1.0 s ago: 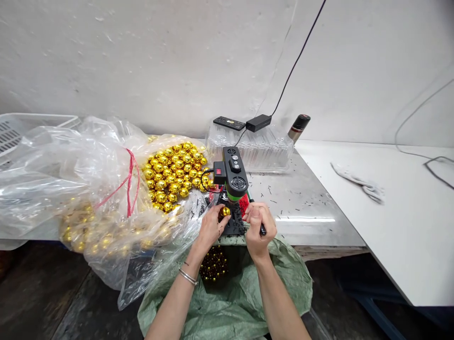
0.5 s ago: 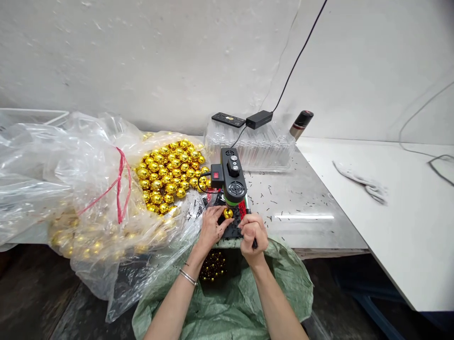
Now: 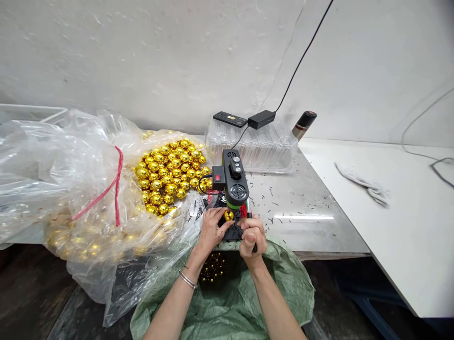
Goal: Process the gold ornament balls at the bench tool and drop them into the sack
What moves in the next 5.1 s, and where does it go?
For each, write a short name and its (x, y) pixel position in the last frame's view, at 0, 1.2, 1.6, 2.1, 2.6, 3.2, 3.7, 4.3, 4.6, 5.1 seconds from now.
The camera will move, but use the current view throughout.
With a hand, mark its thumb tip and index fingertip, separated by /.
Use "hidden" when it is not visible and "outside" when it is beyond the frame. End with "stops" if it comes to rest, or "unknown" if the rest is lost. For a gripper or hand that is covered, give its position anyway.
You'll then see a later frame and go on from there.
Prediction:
gold ornament ball: (228, 215) (207, 294) hidden hidden hidden hidden hidden hidden hidden hidden
gold ornament ball: hidden hidden hidden (210, 210) (225, 214) (228, 216) (228, 215) (233, 261) hidden hidden
black drill press lever handle: (254, 247) (265, 242) (264, 242) (263, 242) (261, 244) (254, 246) (247, 246) (265, 241) stops
left hand: (231, 219)/(228, 210) (186, 210)/(187, 201) (183, 209)/(185, 210) (215, 212)/(215, 204) (227, 218)/(226, 208) (231, 220)/(228, 209) (231, 219)/(228, 209) (223, 229)/(218, 214) (207, 192)/(212, 190) (213, 210)/(211, 205)
right hand: (250, 234)/(242, 239) (256, 220)/(247, 233) (256, 221)/(247, 233) (255, 222)/(245, 233) (254, 224)/(246, 236) (250, 233)/(242, 239) (244, 236)/(237, 239) (257, 219)/(247, 230) stops

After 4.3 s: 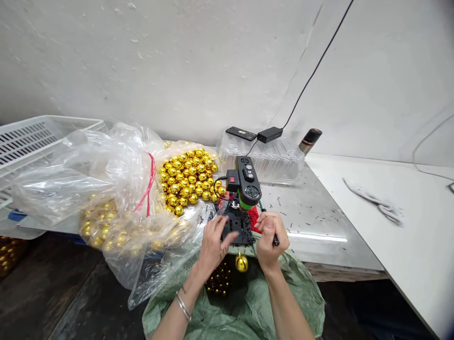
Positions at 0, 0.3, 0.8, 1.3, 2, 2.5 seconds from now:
gold ornament ball: hidden hidden (221, 212) (236, 223) stops
black drill press lever handle: (275, 240) (275, 242) (275, 241) (274, 243) (265, 248) (263, 250)
left hand: (233, 232)/(229, 218) (218, 198)/(223, 196) (225, 214)/(222, 209) (237, 226)/(236, 217) stops
right hand: (267, 220)/(258, 230) (266, 221)/(257, 232) (267, 222)/(257, 232) (266, 223)/(257, 233) (261, 234)/(253, 240) (261, 237)/(251, 241)

